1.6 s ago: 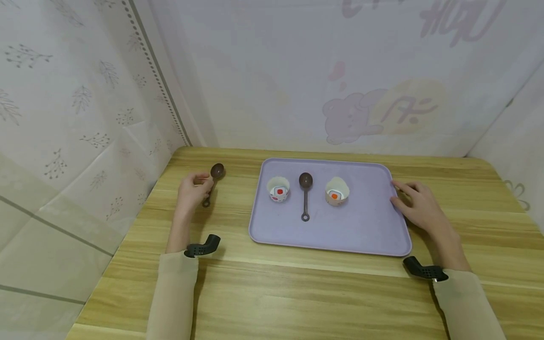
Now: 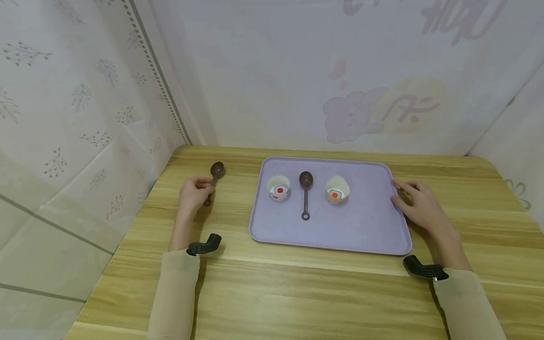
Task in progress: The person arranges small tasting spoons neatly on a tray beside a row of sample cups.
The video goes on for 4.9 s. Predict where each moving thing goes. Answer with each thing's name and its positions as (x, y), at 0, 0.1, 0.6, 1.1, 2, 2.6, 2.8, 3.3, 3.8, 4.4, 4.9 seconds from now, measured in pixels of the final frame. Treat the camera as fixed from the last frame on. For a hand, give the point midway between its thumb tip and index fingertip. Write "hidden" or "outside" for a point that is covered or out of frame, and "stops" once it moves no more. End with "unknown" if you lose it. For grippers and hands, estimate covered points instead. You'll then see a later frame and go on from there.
brown plastic tasting spoon: (213, 182) (213, 182) (215, 182) (215, 183) (214, 180) (216, 176) (216, 175) (218, 172) (219, 169) (223, 167) (228, 164)
left hand: (204, 185) (204, 185) (205, 186) (206, 187) (206, 185) (208, 181) (208, 180) (209, 178) (210, 175) (216, 172) (222, 169)

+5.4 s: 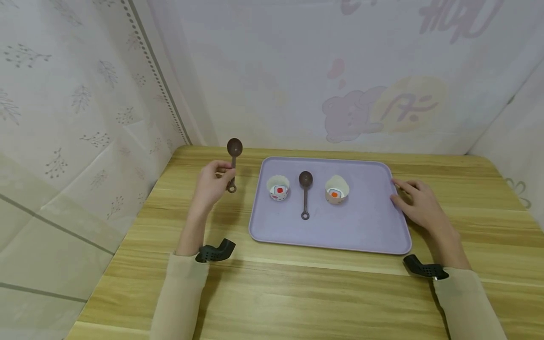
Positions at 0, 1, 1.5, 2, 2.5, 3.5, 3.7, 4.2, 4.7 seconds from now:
brown plastic tasting spoon: (233, 163) (247, 164) (254, 165) (257, 165) (264, 167) (273, 167) (275, 167) (281, 167) (287, 167)
left hand: (226, 169) (241, 170) (247, 172) (251, 172) (258, 173) (266, 173) (268, 173) (275, 174) (281, 173)

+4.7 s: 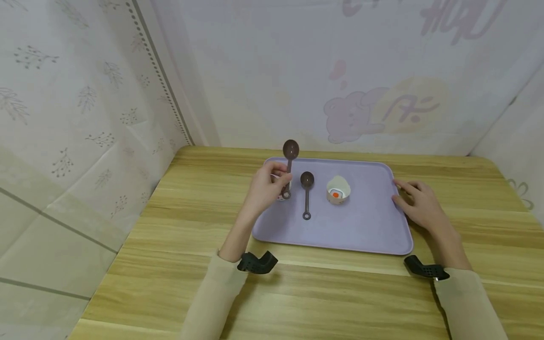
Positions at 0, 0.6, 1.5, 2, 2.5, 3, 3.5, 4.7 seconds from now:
brown plastic tasting spoon: (289, 167) (296, 166) (309, 166) (315, 166) (322, 167) (332, 170) (339, 171) (354, 176)
left hand: (283, 173) (291, 173) (304, 172) (310, 173) (317, 174) (327, 177) (335, 179) (350, 183)

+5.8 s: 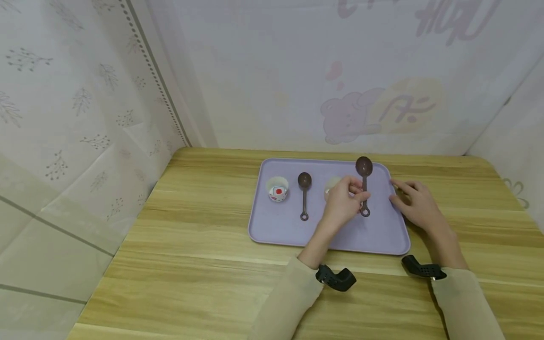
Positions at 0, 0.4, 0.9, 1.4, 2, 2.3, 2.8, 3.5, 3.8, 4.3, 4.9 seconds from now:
brown plastic tasting spoon: (365, 184) (367, 188) (367, 191) (367, 194) (368, 196) stops
left hand: (361, 191) (363, 194) (364, 197) (364, 199) (364, 203) (364, 204) stops

